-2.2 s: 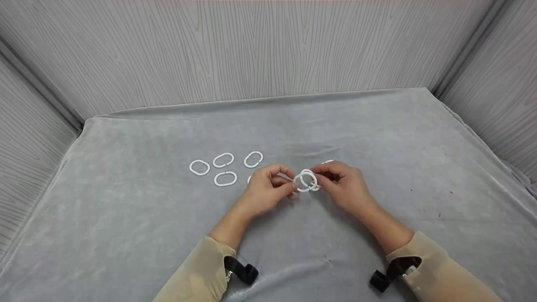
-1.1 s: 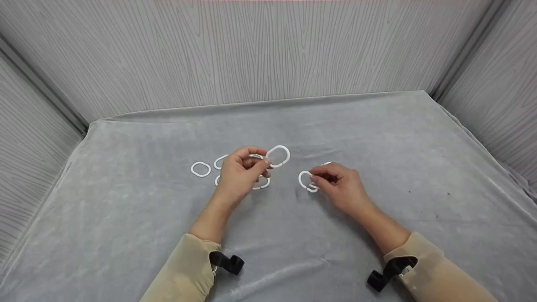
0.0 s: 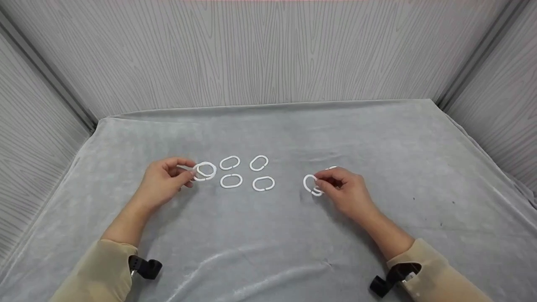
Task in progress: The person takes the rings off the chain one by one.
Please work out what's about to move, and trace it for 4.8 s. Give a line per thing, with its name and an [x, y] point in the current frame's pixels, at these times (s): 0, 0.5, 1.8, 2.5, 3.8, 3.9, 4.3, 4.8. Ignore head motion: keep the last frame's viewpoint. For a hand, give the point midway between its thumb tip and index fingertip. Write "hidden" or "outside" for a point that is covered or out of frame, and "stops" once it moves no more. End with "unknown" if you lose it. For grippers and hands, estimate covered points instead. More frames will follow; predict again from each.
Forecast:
white plastic C-ring: [204, 171] [203, 177] [204, 184] stops
left hand: [193, 166] [193, 171] [194, 176] [198, 167] [296, 175] [297, 176] [298, 179] [299, 183]

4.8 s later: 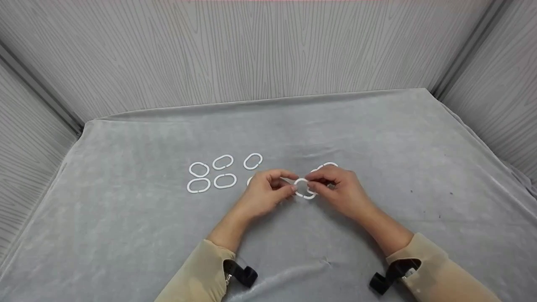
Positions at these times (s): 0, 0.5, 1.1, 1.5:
white plastic C-ring: [305, 188] [298, 183] [292, 176] [292, 174]
left hand: [294, 181] [287, 176] [280, 170] [280, 169]

